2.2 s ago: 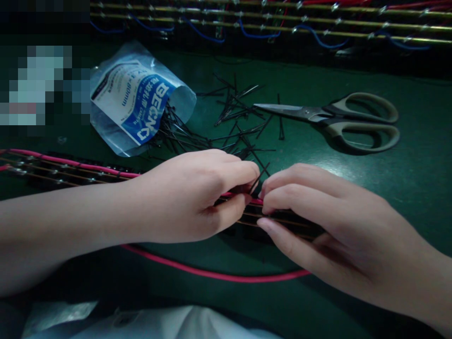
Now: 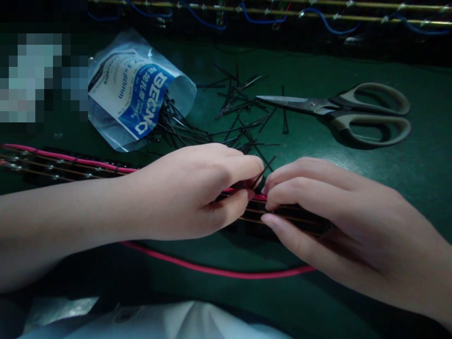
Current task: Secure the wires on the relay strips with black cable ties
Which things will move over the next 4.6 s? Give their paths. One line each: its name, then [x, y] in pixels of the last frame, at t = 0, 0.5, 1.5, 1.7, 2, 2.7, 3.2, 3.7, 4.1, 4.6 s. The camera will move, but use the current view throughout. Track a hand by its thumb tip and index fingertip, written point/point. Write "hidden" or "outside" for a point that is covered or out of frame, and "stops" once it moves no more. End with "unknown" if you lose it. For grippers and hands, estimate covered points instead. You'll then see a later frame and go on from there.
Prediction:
left hand: [241, 189]/[245, 199] [243, 190]/[245, 200] [245, 191]/[247, 198] [245, 190]/[246, 197] [246, 189]/[247, 197] [248, 184]/[246, 195] [249, 183]/[246, 194] [258, 153]/[250, 166] [253, 168]/[253, 175] [263, 205]/[297, 197]
right hand: [271, 210]/[266, 217] [271, 215]/[266, 216] [271, 211]/[266, 209] [271, 209]/[267, 207] [270, 212]/[263, 206] [266, 217]/[259, 209] [268, 216]/[260, 210] [272, 214]/[264, 202] [305, 144]/[286, 126] [297, 156]/[283, 145]

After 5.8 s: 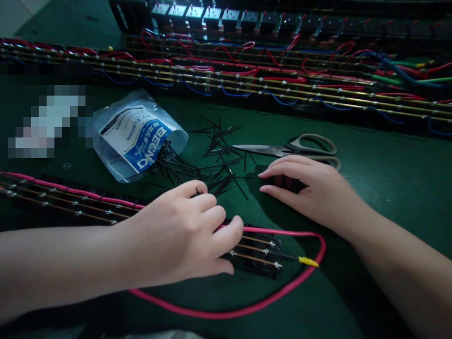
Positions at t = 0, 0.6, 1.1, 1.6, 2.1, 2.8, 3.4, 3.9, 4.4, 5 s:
left hand: [232, 256]/[238, 223] [235, 261]/[232, 230] stops

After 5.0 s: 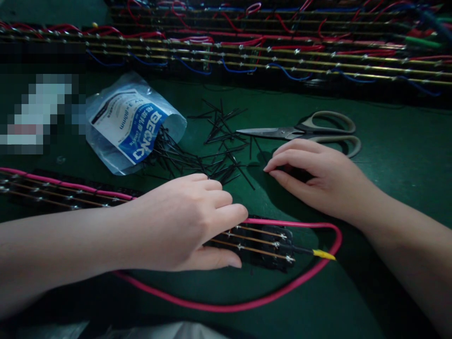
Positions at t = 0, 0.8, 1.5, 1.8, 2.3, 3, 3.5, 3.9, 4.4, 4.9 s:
black relay strip with brass rails and red wire: [131, 218] [130, 219] [131, 219] [131, 219] [130, 219] [130, 218] [130, 216] [128, 214] [128, 208] [128, 206]
left hand: [239, 255]/[236, 222] [238, 255]/[233, 224] [238, 256]/[232, 224] [238, 256]/[232, 225] [238, 256]/[233, 225] [240, 256]/[235, 224] [239, 251]/[230, 223] [240, 238]/[241, 200] [218, 193]/[231, 189] [216, 178]/[228, 170]
right hand: [273, 172]/[264, 176] [272, 171]/[264, 176] [273, 172]/[266, 173] [272, 172]/[265, 173] [272, 169]/[265, 172] [264, 216]/[256, 205] [255, 242]/[258, 233] [251, 244]/[248, 228] [254, 226]/[246, 203] [253, 216]/[247, 194]

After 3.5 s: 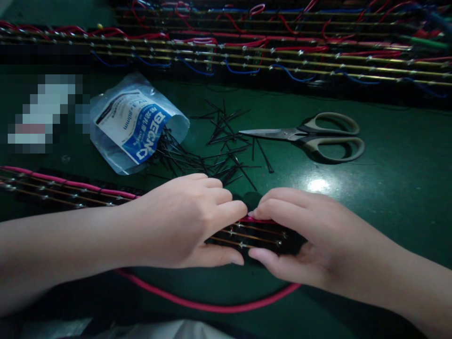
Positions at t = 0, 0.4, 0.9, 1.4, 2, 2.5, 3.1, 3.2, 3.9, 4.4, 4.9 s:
black relay strip with brass rails and red wire: [133, 216] [132, 213] [131, 207] [131, 205] [132, 207] [132, 207] [133, 208] [133, 207] [132, 210] [130, 206] [134, 206]
black cable tie: [264, 155] [264, 155] [264, 155] [264, 155] [264, 155] [265, 157] [275, 160] [282, 169] [262, 234] [247, 232] [261, 190]
left hand: [241, 251]/[232, 224] [242, 239]/[243, 201] [220, 193]/[234, 190] [218, 179]/[231, 171] [237, 200]/[243, 186] [239, 214]/[241, 192] [245, 224]/[248, 204] [244, 221]/[247, 202] [241, 225]/[247, 207] [238, 223]/[240, 212] [235, 220]/[254, 203]
right hand: [257, 242]/[260, 234] [253, 244]/[250, 228] [256, 227]/[248, 204] [255, 217]/[250, 195] [281, 176]/[276, 168] [274, 172]/[266, 171] [282, 173]/[277, 178] [292, 178]/[290, 183] [290, 247]/[269, 268] [281, 264]/[248, 258] [276, 252]/[247, 247]

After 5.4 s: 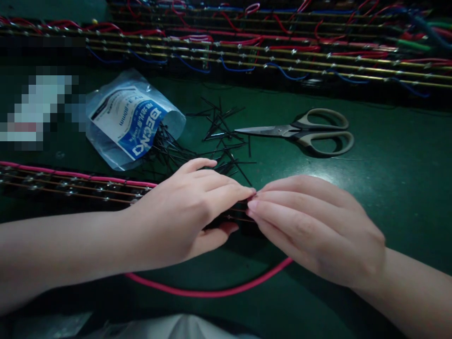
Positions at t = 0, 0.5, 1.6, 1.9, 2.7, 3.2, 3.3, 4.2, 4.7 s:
left hand: [228, 214]/[250, 201] [230, 212]/[251, 191] [230, 212]/[250, 197] [231, 213]/[250, 197] [229, 212]/[244, 195] [229, 212]/[249, 192] [229, 212]/[249, 193] [231, 215]/[248, 203] [232, 216]/[249, 204]
right hand: [257, 213]/[249, 210] [256, 203]/[260, 206] [255, 203]/[260, 205] [255, 196]/[259, 202] [256, 191]/[252, 194] [258, 190]/[254, 195] [261, 189]/[255, 194] [263, 189]/[261, 200] [265, 187]/[260, 197]

